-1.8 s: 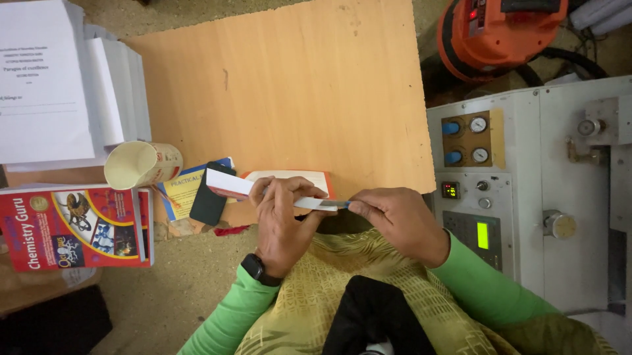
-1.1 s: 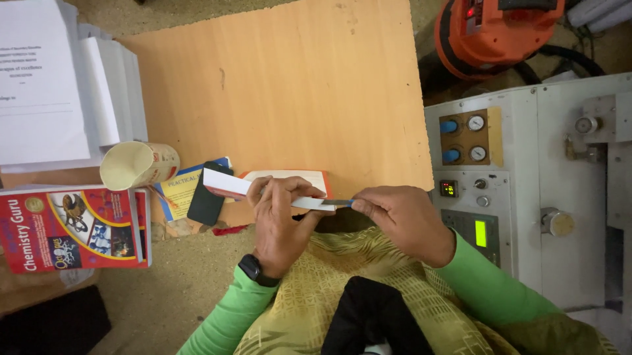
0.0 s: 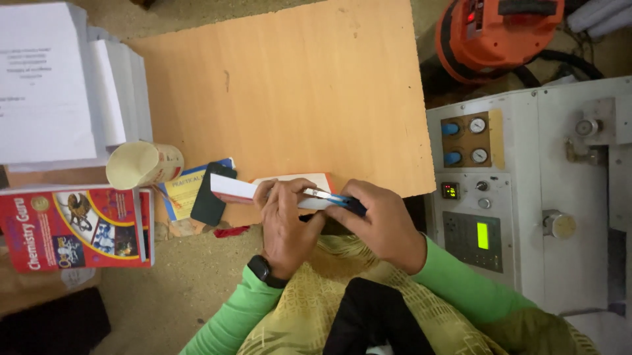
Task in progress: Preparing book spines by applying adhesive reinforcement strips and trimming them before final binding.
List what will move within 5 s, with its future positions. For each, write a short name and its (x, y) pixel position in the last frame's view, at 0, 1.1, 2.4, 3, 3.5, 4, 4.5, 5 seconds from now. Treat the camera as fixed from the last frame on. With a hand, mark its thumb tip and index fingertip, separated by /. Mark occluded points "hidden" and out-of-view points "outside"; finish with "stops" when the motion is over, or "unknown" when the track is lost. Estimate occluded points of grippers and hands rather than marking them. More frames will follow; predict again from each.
blue utility knife: (337, 199) (359, 207) (353, 205) (354, 205) (350, 207) (351, 208) (356, 209) (358, 205)
right hand: (325, 212)/(341, 208) (363, 202)/(358, 217) (357, 196)/(357, 217) (361, 199)/(355, 212) (353, 203)/(352, 217) (356, 207)/(350, 213) (360, 206)/(350, 212) (362, 204)/(358, 218)

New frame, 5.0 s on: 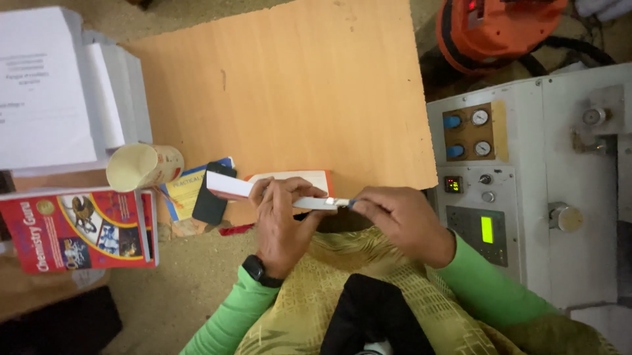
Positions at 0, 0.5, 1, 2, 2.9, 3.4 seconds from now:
red Chemistry Guru book: (272, 191) (272, 193) (271, 195) (244, 231) (210, 280) (204, 285)
blue utility knife: (354, 203) (356, 183) (370, 193) (368, 233) (317, 290) (300, 293)
left hand: (329, 204)/(308, 192) (329, 206)/(310, 195) (332, 205)/(310, 196) (288, 222)/(290, 216) (246, 256)/(250, 249) (244, 261)/(239, 257)
right hand: (357, 202)/(354, 216) (338, 205)/(343, 196) (350, 211)/(351, 199) (349, 227)/(339, 200) (301, 276)/(294, 231) (290, 280)/(273, 244)

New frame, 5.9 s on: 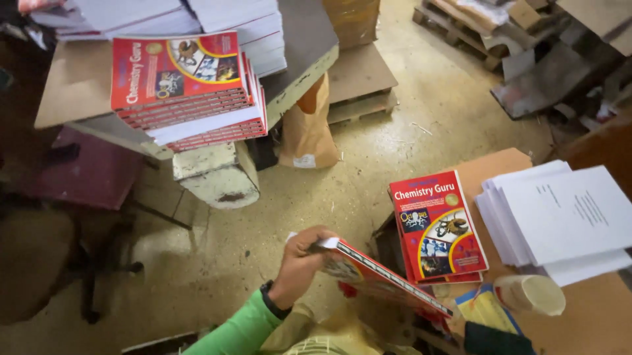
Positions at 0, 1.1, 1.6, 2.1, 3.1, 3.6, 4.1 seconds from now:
red Chemistry Guru book: (370, 278) (321, 191) (341, 135) (379, 57) outside outside outside
left hand: (342, 253)/(342, 250) (300, 205)/(296, 177) (304, 140)/(312, 131) (367, 58)/(366, 57) outside outside outside

